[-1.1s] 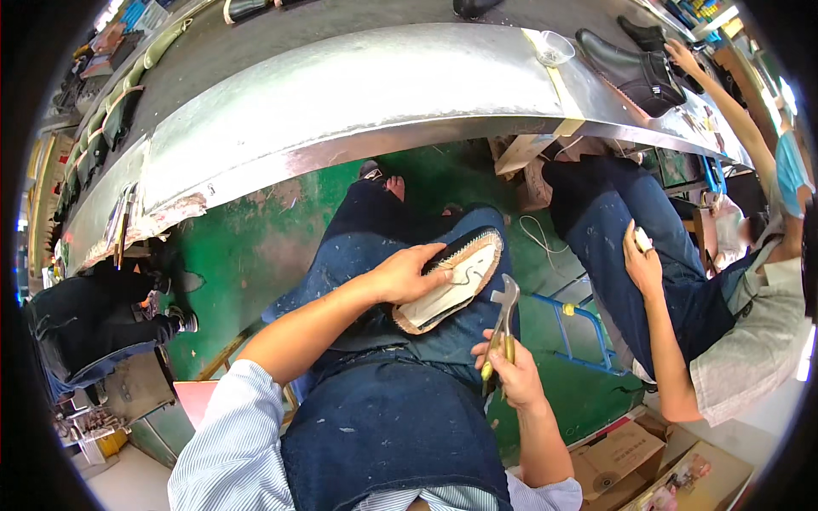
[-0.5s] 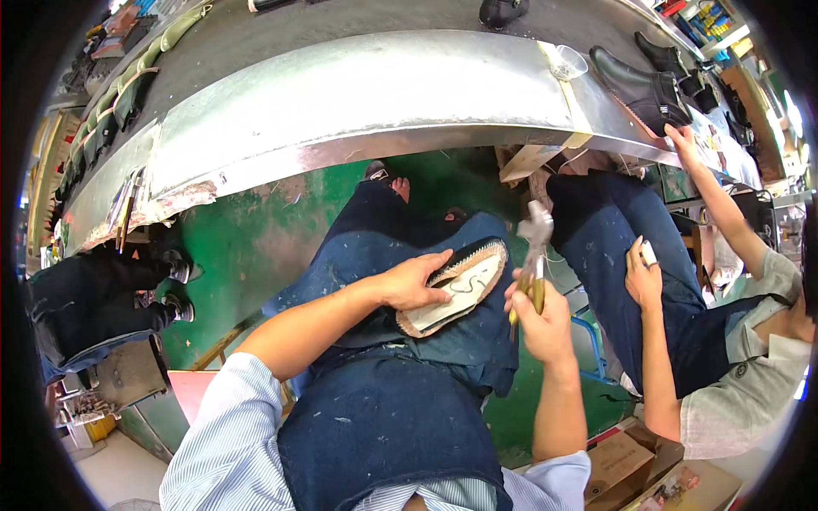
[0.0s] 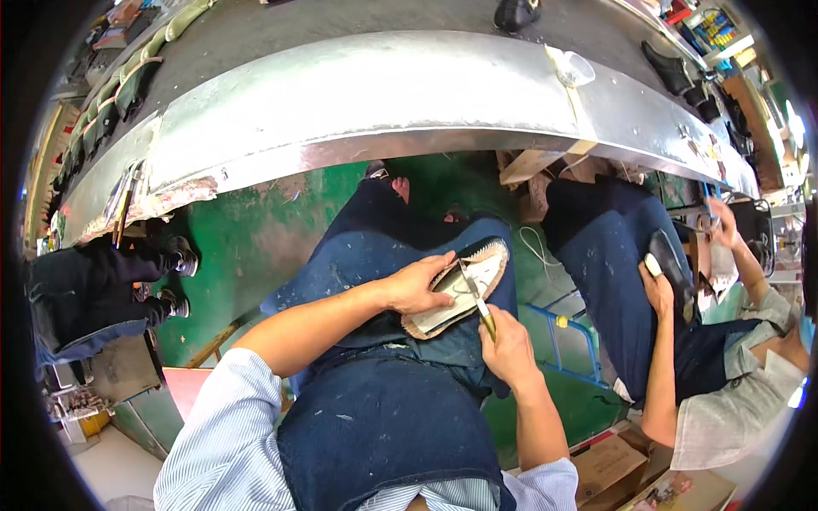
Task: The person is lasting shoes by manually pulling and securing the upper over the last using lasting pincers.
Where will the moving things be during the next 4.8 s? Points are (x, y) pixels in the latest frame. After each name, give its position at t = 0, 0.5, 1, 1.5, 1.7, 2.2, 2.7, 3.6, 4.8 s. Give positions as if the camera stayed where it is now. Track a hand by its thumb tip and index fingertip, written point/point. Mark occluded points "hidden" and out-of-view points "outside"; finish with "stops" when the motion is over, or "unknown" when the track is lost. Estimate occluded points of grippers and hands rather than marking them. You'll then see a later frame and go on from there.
black shoe upper on a last: (460, 286) (466, 281) (453, 277) (465, 270) (462, 268) (469, 267) (469, 270) (465, 270) (440, 278)
lasting pincers with yellow handles: (482, 307) (483, 320) (472, 306) (487, 300) (493, 288) (518, 262) (499, 264) (491, 320) (466, 324)
left hand: (451, 301)/(450, 249) (440, 296)/(445, 288) (437, 267)/(443, 254) (460, 282)/(448, 233) (457, 281)/(449, 232) (459, 279)/(476, 249) (461, 284)/(460, 242) (458, 279)/(449, 237) (430, 323)/(413, 264)
right hand: (485, 324)/(488, 309) (490, 352)/(496, 322) (471, 328)/(481, 322) (487, 322)/(495, 309) (485, 310)/(486, 304) (519, 273)/(503, 284) (498, 272)/(497, 294) (484, 337)/(482, 337) (483, 348)/(483, 315)

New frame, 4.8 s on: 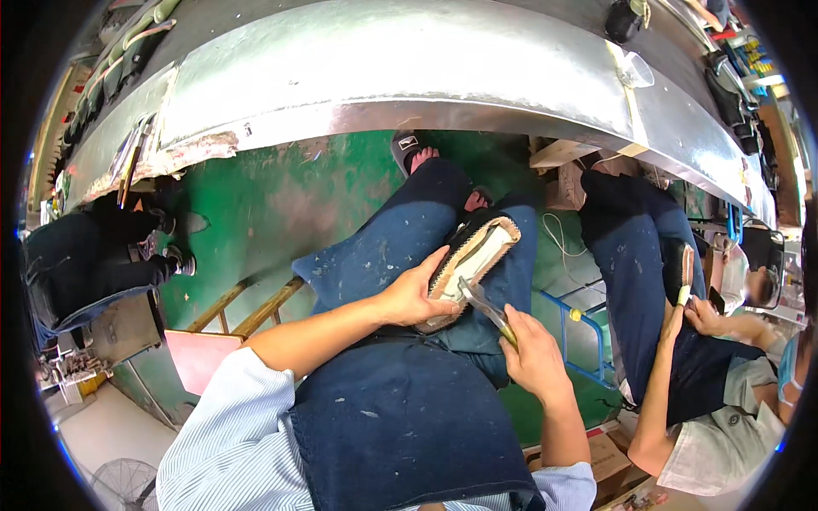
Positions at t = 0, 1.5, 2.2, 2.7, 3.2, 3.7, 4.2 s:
black shoe upper on a last: (470, 263) (483, 251) (482, 258) (486, 259) (478, 253) (477, 257) (480, 243)
lasting pincers with yellow handles: (492, 314) (514, 284) (503, 293) (511, 293) (504, 267) (535, 274) (513, 259)
left hand: (456, 310)/(443, 245) (471, 311)/(452, 250) (460, 288)/(456, 246) (461, 247)/(462, 236) (462, 249)/(463, 220) (471, 265)/(485, 230) (467, 301)/(476, 257)
right hand: (506, 340)/(511, 307) (534, 310)/(533, 292) (509, 310)/(515, 303) (514, 323)/(519, 298) (504, 286)/(508, 272) (528, 294)/(525, 294) (514, 279)/(514, 279)

